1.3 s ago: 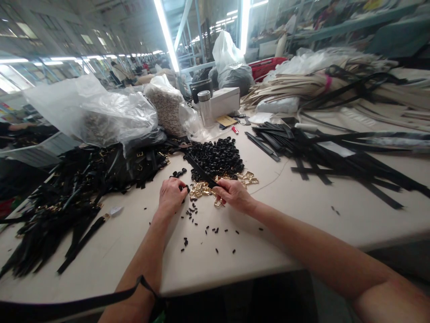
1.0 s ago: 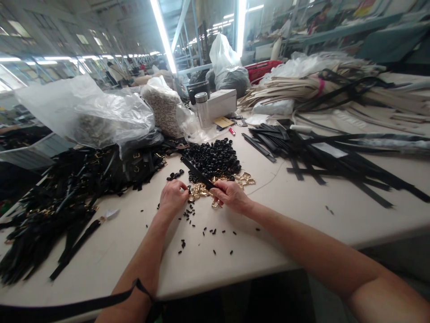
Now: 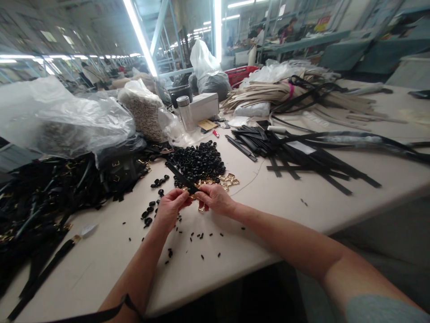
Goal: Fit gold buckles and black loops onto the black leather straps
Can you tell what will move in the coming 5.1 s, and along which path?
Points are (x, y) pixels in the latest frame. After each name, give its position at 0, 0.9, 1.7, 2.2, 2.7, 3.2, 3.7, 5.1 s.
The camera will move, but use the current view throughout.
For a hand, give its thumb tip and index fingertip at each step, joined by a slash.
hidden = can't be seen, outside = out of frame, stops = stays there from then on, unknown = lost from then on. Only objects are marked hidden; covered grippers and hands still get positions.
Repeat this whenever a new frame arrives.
black leather strap with gold buckle: (183, 179) (184, 183) (185, 187) (184, 183) (183, 179) (178, 186) (177, 192) (181, 192)
left hand: (188, 193)/(187, 195) (193, 198)/(192, 194) (196, 199)/(195, 197) unknown
right hand: (195, 194)/(199, 201) (195, 199)/(196, 204) (196, 204)/(196, 208) unknown

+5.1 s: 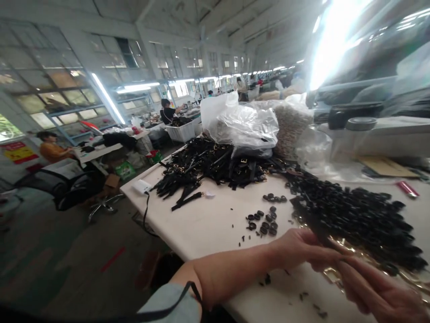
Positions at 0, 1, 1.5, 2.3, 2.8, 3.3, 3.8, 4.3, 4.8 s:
black leather strap with gold buckle: (322, 237) (325, 227) (316, 227) (314, 231) (320, 235) (306, 237) (251, 190) hidden hidden
small black loop: hidden (343, 254) (333, 250) (336, 254) (344, 259) hidden hidden hidden hidden
left hand: (343, 257)/(348, 250) (344, 259)/(341, 250) (339, 255)/(334, 247) (333, 255)/(338, 243) (341, 257)/(344, 258) (349, 258)/(341, 256) (261, 185)/(259, 192) (259, 190)/(255, 197) (315, 253)/(313, 245)

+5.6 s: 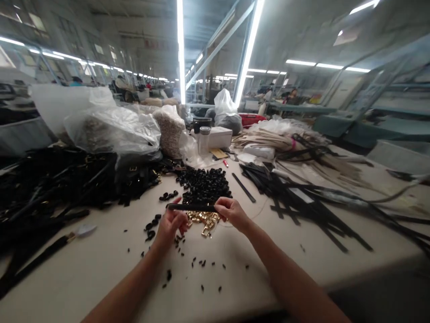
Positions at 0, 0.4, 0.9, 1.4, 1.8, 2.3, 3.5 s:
black leather strap: (193, 207) (194, 216) (199, 224) (206, 226) (203, 219) (204, 226) (203, 225)
gold buckle: (176, 214) (177, 218) (186, 224) (199, 223) (199, 217) (197, 221) (199, 224)
left hand: (183, 213)/(181, 200) (180, 209)/(178, 200) (190, 215)/(186, 203) (198, 227)/(200, 225) (177, 212)/(179, 210) (192, 221)/(191, 216) (191, 219)/(190, 227)
right hand: (215, 204)/(217, 209) (209, 216)/(209, 215) (195, 229)/(195, 224) (198, 227)/(201, 227) (201, 221)/(204, 222) (203, 220)/(202, 223) (204, 219)/(203, 219)

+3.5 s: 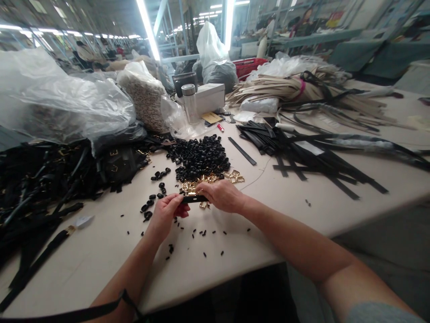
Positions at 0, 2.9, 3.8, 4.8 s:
black leather strap: (200, 198) (217, 188) (238, 172) (217, 184)
gold buckle: (194, 197) (199, 189) hidden (198, 183)
small black loop: hidden hidden (181, 168) (192, 185)
left hand: (184, 195)/(186, 202) (189, 196)/(188, 193) (180, 174)/(183, 173) (189, 183)/(186, 185)
right hand: (200, 192)/(199, 192) (199, 194)/(203, 195) (217, 168)/(219, 169) (201, 186)/(203, 186)

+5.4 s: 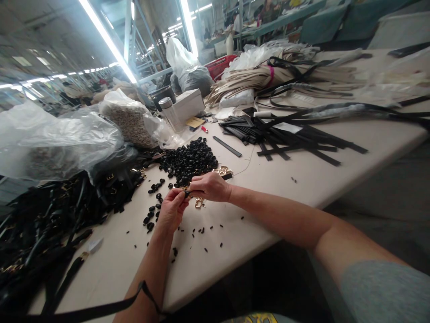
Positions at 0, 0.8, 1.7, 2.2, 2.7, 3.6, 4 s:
black leather strap: (206, 185) (202, 187) (202, 189) (208, 190) (214, 180) (221, 175) (218, 176)
gold buckle: (188, 189) (191, 187) (190, 191) (188, 190) (194, 182) (200, 177) (198, 177)
left hand: (184, 193)/(180, 192) (188, 192)/(185, 189) (190, 195)/(190, 197) (189, 193)/(189, 197) (168, 190)/(170, 193) (175, 190)/(176, 187) (180, 189)/(180, 187)
right hand: (189, 194)/(193, 193) (193, 188)/(196, 190) (193, 195)/(196, 196) (190, 196)/(189, 191) (196, 183)/(197, 184) (200, 177)/(202, 177) (200, 179)/(201, 179)

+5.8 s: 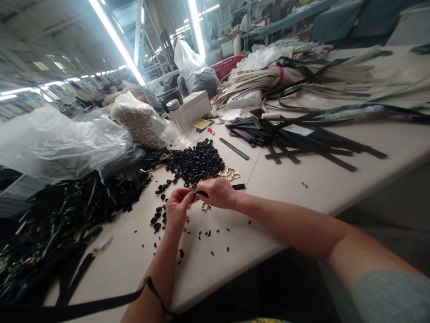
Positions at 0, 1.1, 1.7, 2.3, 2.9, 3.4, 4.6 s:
black leather strap: (216, 191) (217, 191) (206, 191) (206, 189) (212, 194) (214, 192) (207, 193)
left hand: (193, 193)/(190, 192) (195, 196)/(190, 191) (193, 196)/(190, 190) (190, 194)/(189, 195) (183, 191)/(183, 193) stops

